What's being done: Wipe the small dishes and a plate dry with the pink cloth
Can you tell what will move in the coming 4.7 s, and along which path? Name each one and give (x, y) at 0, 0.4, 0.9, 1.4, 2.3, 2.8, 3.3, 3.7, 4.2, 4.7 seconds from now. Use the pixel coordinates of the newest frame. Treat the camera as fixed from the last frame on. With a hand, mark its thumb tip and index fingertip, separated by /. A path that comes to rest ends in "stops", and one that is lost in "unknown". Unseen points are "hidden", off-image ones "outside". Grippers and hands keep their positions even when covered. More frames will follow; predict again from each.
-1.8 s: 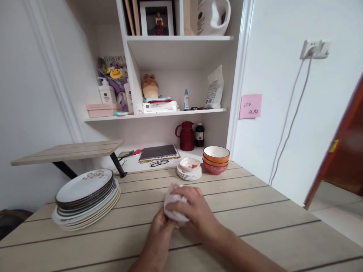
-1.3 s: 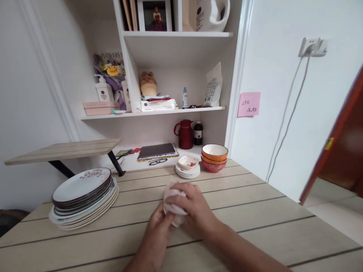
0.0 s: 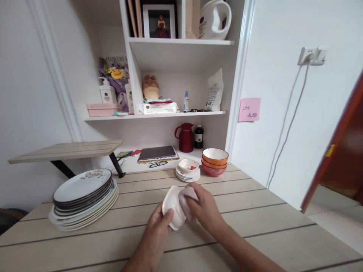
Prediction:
small square pink-rimmed dish: (174, 207) (184, 210) (178, 205) (183, 215) (184, 224) (183, 216) (183, 213) (180, 212) (176, 200) (175, 204)
pink cloth: (188, 199) (200, 189) (197, 187) (182, 210) (186, 211) (181, 211) (183, 213) (179, 213) (180, 213) (180, 218)
left hand: (174, 207)/(176, 195) (187, 231)/(193, 229) (180, 220)/(188, 221) (186, 225)/(184, 208) (191, 237)/(185, 237) (181, 224)/(179, 207) (176, 222)/(183, 218) (176, 224)/(183, 216) (180, 222)/(185, 214) (183, 225)/(189, 216)
right hand: (190, 200)/(185, 198) (197, 187)/(195, 186) (198, 194)/(197, 178) (191, 199)/(190, 181) (186, 212)/(184, 210) (192, 208)/(180, 204) (189, 194)/(186, 195) (185, 195)/(180, 198) (188, 198)/(173, 200) (184, 198)/(172, 206)

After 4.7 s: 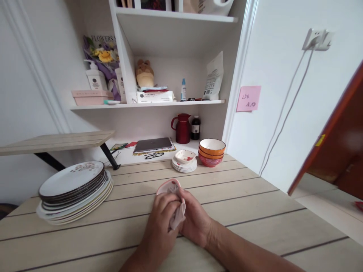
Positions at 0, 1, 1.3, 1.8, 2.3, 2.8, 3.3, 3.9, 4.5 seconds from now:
small square pink-rimmed dish: (170, 195) (174, 197) (174, 198) (172, 196) (173, 199) (173, 198) (178, 199) (170, 196) (174, 196)
pink cloth: (175, 208) (181, 210) (181, 212) (172, 206) (180, 211) (171, 207) (184, 210) (173, 206) (178, 209)
left hand: (178, 214)/(184, 206) (184, 217)/(187, 205) (183, 219)/(191, 211) (177, 208)/(176, 196) (184, 220)/(189, 213) (180, 213)/(174, 195) (183, 219)/(194, 210) (176, 211)/(177, 194) (180, 214)/(186, 208)
right hand: (179, 188)/(167, 197) (183, 184)/(170, 186) (182, 179)/(170, 202) (176, 190)/(171, 179) (181, 180)/(166, 200) (177, 191)/(172, 179) (184, 180)/(174, 202) (179, 188)/(167, 184) (183, 181)/(169, 196)

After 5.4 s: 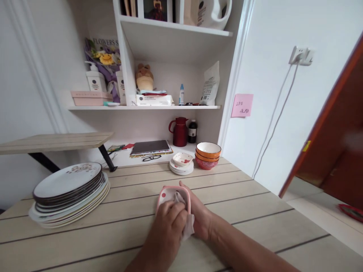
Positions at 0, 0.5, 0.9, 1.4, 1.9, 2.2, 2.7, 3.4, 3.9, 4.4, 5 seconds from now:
small square pink-rimmed dish: (174, 202) (173, 201) (171, 198) (174, 200) (169, 197) (173, 198) (170, 196) (172, 201) (173, 198) (175, 200) (170, 200)
pink cloth: (183, 213) (181, 213) (164, 205) (182, 212) (164, 207) (178, 210) (163, 205) (177, 210) (168, 207) (182, 211) (170, 210)
left hand: (183, 220)/(189, 213) (184, 222)/(189, 210) (172, 207)/(172, 199) (180, 222)/(190, 209) (171, 207)/(169, 195) (178, 221)/(186, 206) (171, 207)/(169, 196) (183, 221)/(180, 197) (173, 212)/(175, 200) (182, 226)/(192, 212) (178, 220)/(174, 199)
right hand: (179, 183)/(169, 202) (178, 184)/(167, 199) (178, 185)/(166, 189) (181, 183)/(171, 203) (172, 198)/(168, 182) (182, 183)/(167, 202) (179, 188)/(166, 187) (180, 186)/(164, 200) (182, 187)/(167, 188) (182, 183)/(168, 204) (178, 190)/(165, 190)

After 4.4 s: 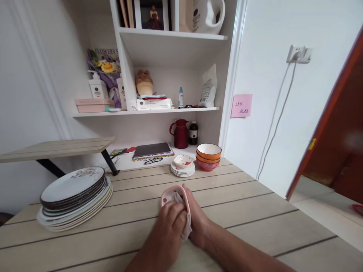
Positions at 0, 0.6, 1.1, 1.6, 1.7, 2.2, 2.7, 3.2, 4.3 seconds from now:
pink cloth: (182, 213) (171, 212) (169, 208) (177, 209) (178, 211) (174, 213) (168, 210) (179, 214) (166, 210)
left hand: (183, 228)/(192, 214) (179, 222)/(174, 201) (173, 213)/(173, 200) (179, 219)/(185, 204) (178, 219)/(185, 206) (182, 224)/(179, 202) (175, 215)/(174, 200) (182, 221)/(186, 206) (172, 212)/(172, 201)
right hand: (183, 185)/(169, 207) (177, 192)/(166, 193) (177, 194)/(168, 188) (182, 186)/(167, 205) (182, 185)/(168, 209) (178, 192)/(165, 194) (179, 192)/(169, 187) (180, 186)/(165, 207) (176, 198)/(168, 187)

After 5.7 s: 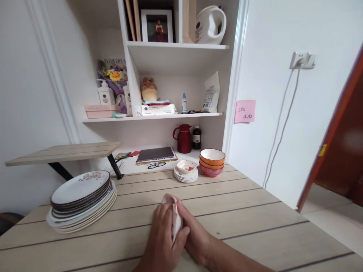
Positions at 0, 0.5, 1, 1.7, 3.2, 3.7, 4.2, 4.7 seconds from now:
small square pink-rimmed dish: (172, 211) (174, 209) (174, 207) (176, 205) (174, 203) (175, 206) (174, 205) (175, 207)
pink cloth: (175, 220) (182, 219) (178, 217) (172, 214) (173, 214) (182, 219) (174, 216) (184, 224)
left hand: (185, 227)/(180, 205) (186, 228)/(190, 220) (181, 222)/(182, 206) (176, 222)/(174, 207) (174, 219)/(177, 205) (181, 225)/(188, 208) (177, 219)/(176, 205) (184, 230)/(190, 214)
right hand: (181, 199)/(167, 201) (183, 192)/(168, 214) (181, 197)/(168, 209) (184, 194)/(171, 198) (181, 197)/(169, 198) (187, 192)/(165, 208) (180, 202)/(170, 195) unknown

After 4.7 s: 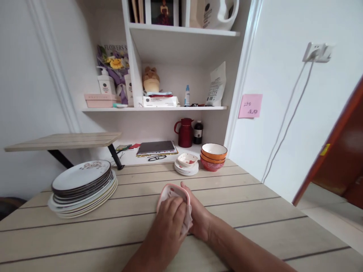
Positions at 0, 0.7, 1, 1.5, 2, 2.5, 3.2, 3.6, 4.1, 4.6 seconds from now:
pink cloth: (182, 214) (185, 215) (173, 206) (185, 217) (171, 206) (176, 210) (185, 219) (181, 213) (183, 214) (183, 215)
left hand: (181, 220)/(188, 205) (183, 219)/(195, 210) (175, 210)/(175, 195) (186, 222)/(195, 216) (176, 212)/(174, 194) (177, 213)/(185, 203) (184, 220)/(193, 213) (184, 221)/(187, 207) (184, 224)/(191, 213) (182, 218)/(190, 208)

